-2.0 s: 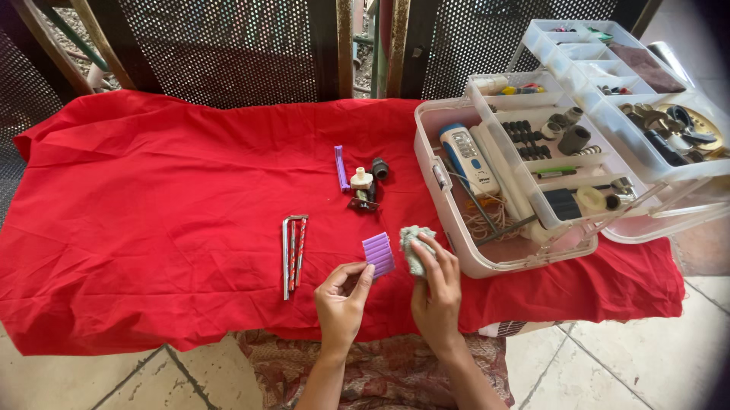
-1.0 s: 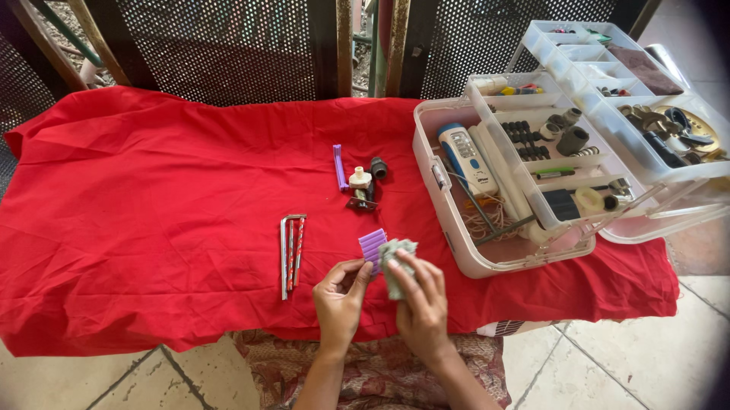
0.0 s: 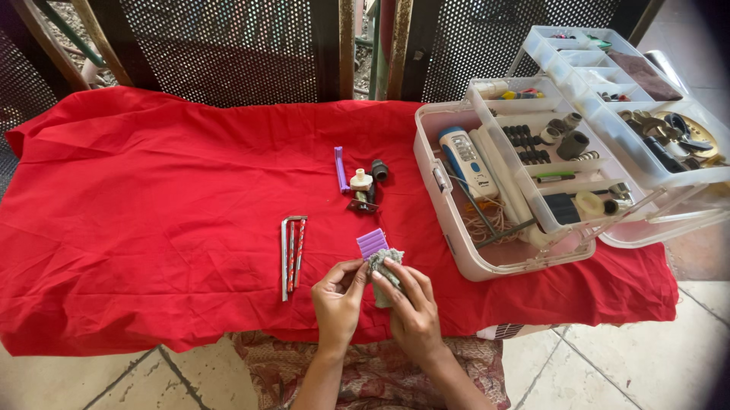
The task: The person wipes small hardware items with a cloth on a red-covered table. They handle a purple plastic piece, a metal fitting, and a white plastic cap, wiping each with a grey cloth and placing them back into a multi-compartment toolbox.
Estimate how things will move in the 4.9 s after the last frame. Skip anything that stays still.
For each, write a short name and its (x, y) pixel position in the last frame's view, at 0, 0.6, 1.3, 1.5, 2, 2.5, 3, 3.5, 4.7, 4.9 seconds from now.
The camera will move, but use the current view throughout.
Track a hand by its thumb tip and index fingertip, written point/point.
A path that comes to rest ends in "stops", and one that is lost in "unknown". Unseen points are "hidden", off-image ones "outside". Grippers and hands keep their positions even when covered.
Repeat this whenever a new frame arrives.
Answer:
purple ribbed plastic plate: (372, 244) (373, 251) (388, 245) (383, 257) (380, 254) (370, 244) (388, 256) (375, 260) (396, 279) (397, 279)
grey wiping cloth: (384, 271) (407, 254) (390, 263) (421, 250) (409, 257) (384, 270) (417, 270) (406, 282) (414, 271) (419, 271)
left hand: (366, 266)/(368, 258) (365, 267)/(366, 262) (380, 277)/(381, 268) (374, 272)/(374, 267) (374, 272)/(375, 266) (364, 266)/(365, 259) (379, 267)/(381, 260) (378, 268)/(366, 235) (396, 286)/(402, 258) (394, 285)/(397, 255)
right hand: (396, 294)/(379, 272) (415, 280)/(403, 252) (398, 287)/(384, 262) (426, 280)/(417, 247) (415, 276)/(404, 254) (395, 292)/(379, 271) (410, 273)/(405, 261) (403, 292)/(404, 271) (419, 286)/(407, 263) (425, 288)/(414, 265)

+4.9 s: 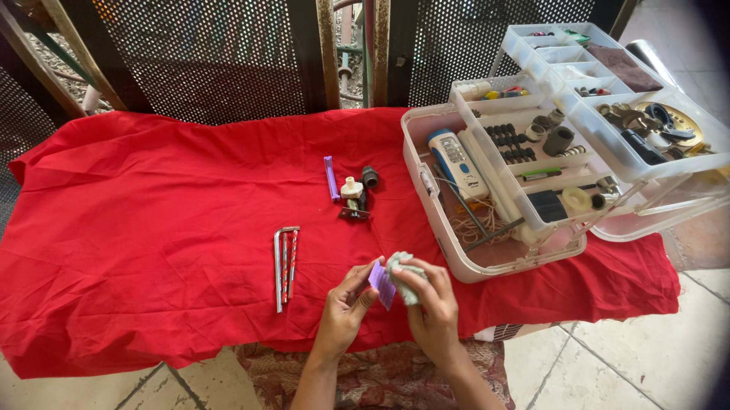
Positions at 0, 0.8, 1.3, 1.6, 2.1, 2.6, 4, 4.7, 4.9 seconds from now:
purple ribbed plastic plate: (382, 284) (366, 273) (362, 279) (360, 274) (378, 276) (368, 273) (373, 281) (363, 276) (367, 277)
grey wiping cloth: (403, 274) (389, 289) (399, 282) (388, 290) (415, 282) (397, 295) (397, 271) (390, 290) (400, 281)
left hand: (378, 290)/(381, 260) (368, 287)/(369, 256) (351, 282)/(361, 257) (354, 281)/(357, 253) (367, 283)/(375, 260) (361, 280)/(363, 257) (365, 287)/(367, 260) (356, 285)/(362, 259) (357, 283)/(362, 258)
right hand: (410, 291)/(396, 269) (397, 306)/(381, 284) (403, 297)/(392, 277) (394, 305)/(382, 287) (399, 285)/(399, 271) (389, 302)/(393, 285) (399, 289)/(392, 265) (391, 306)/(381, 284) (404, 296)/(395, 273)

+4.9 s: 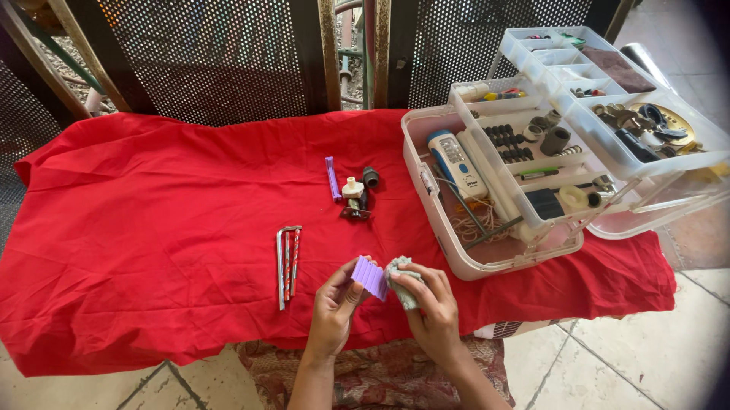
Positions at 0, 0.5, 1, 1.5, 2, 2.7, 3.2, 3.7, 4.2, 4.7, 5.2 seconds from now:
purple ribbed plastic plate: (370, 277) (367, 275) (373, 276) (366, 270) (366, 274) (370, 272) (378, 281) (368, 276) (353, 275) (386, 255) (430, 172)
grey wiping cloth: (403, 280) (401, 285) (410, 279) (396, 292) (397, 268) (386, 286) (403, 259) (401, 274) (383, 254) (385, 272) (385, 272)
left hand: (359, 282)/(365, 258) (357, 281)/(361, 258) (358, 278)/(368, 260) (369, 280)/(363, 258) (358, 280)/(367, 258) (371, 289)/(375, 263) (373, 288)/(375, 262) (361, 285)/(365, 259) (342, 285)/(345, 258) (383, 258)/(380, 243) (420, 172)/(421, 169)
right hand: (406, 295)/(397, 273) (403, 298)/(394, 279) (395, 284)/(392, 268) (387, 296)/(393, 278) (396, 287)/(390, 263) (383, 300)/(374, 276) (406, 276)/(400, 252) (404, 292)/(397, 268) (386, 272)/(378, 243) (406, 279)/(407, 255) (455, 187)/(457, 164)

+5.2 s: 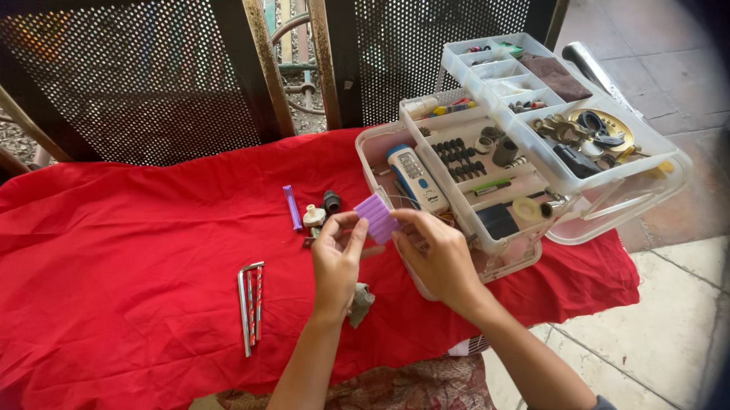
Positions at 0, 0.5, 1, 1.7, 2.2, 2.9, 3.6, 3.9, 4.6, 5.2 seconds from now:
purple ribbed plastic plate: (375, 218) (382, 164) (386, 166) (373, 177) (369, 194) stops
grey wiping cloth: (360, 303) (360, 303) (360, 303) (360, 303) (334, 304) (352, 268) (363, 263) (370, 271) (362, 282) (359, 274)
narrow purple plastic bracket: (292, 208) (292, 208) (292, 208) (292, 208) (292, 208) (309, 253) (344, 292) (339, 294) (341, 308) (351, 303)
left hand: (362, 222)/(364, 217) (371, 168)/(370, 162) (371, 175)/(369, 162) (323, 194)/(323, 186) (290, 246)/(273, 236) (277, 294)/(280, 282) (308, 327)/(314, 324) (295, 327)/(302, 323) (337, 335)/(333, 317) (345, 338)/(340, 312)
right hand: (397, 237)/(395, 214) (398, 170)/(395, 159) (399, 167)/(393, 164) (384, 176)/(377, 161) (309, 306)/(315, 279) (332, 293)/(330, 271) (345, 293)/(340, 273) (353, 292)/(352, 271) (344, 315)/(341, 293) (350, 312)/(343, 294)

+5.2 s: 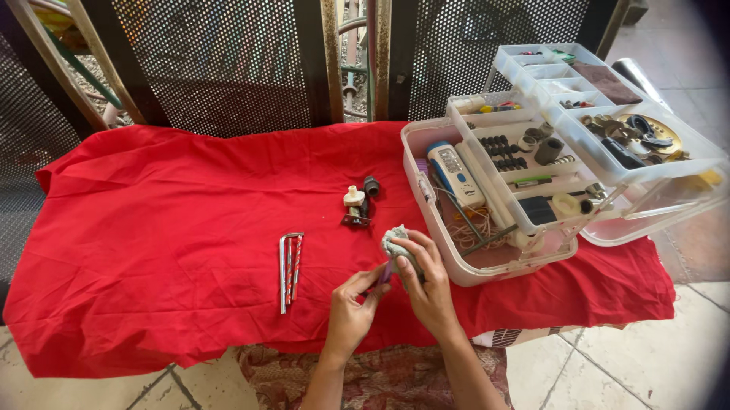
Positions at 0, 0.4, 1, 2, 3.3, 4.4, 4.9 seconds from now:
grey wiping cloth: (398, 245) (393, 251) (385, 262) (391, 291) (395, 261) (392, 264) (379, 251)
narrow purple plastic bracket: (386, 272) (379, 253) (368, 251) (356, 262) (387, 264) (379, 249) (367, 234)
left hand: (388, 286)/(386, 262) (378, 275)/(379, 253) (369, 282)/(370, 261) (347, 268)/(355, 255) (382, 279)/(378, 253) (378, 271)/(373, 245) (366, 258)/(361, 234)
right hand: (400, 257)/(397, 239) (390, 265)/(389, 241) (381, 283)/(378, 260) (378, 296)/(381, 273) (391, 271)/(392, 248) (387, 273)/(390, 251) (374, 259)/(374, 237)

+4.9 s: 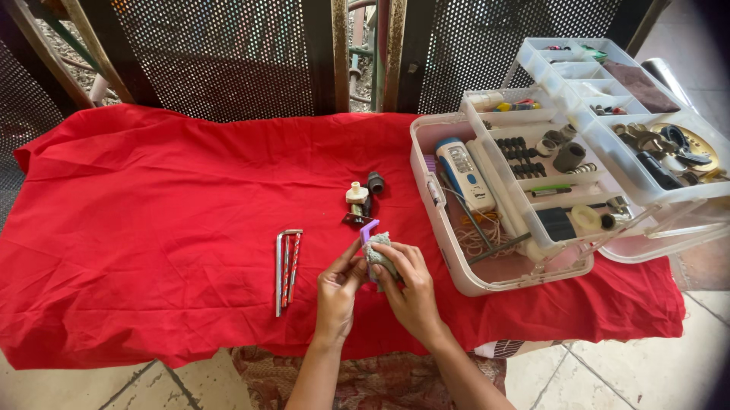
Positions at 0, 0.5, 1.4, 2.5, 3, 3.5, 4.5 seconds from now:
grey wiping cloth: (380, 256) (368, 240) (367, 239) (381, 243) (387, 243) (388, 251) (386, 251)
narrow purple plastic bracket: (367, 236) (355, 221) (356, 218) (367, 244) stops
left hand: (365, 263)/(361, 237) (355, 248)/(352, 224) (353, 247)/(351, 222) (364, 257)/(366, 236) (368, 257)/(367, 236) stops
right hand: (375, 266)/(376, 244) (362, 252)/(362, 230) (362, 251)/(359, 229) (374, 252)/(380, 229) (382, 254)/(385, 232) (385, 260)/(385, 240) (383, 260)/(384, 240)

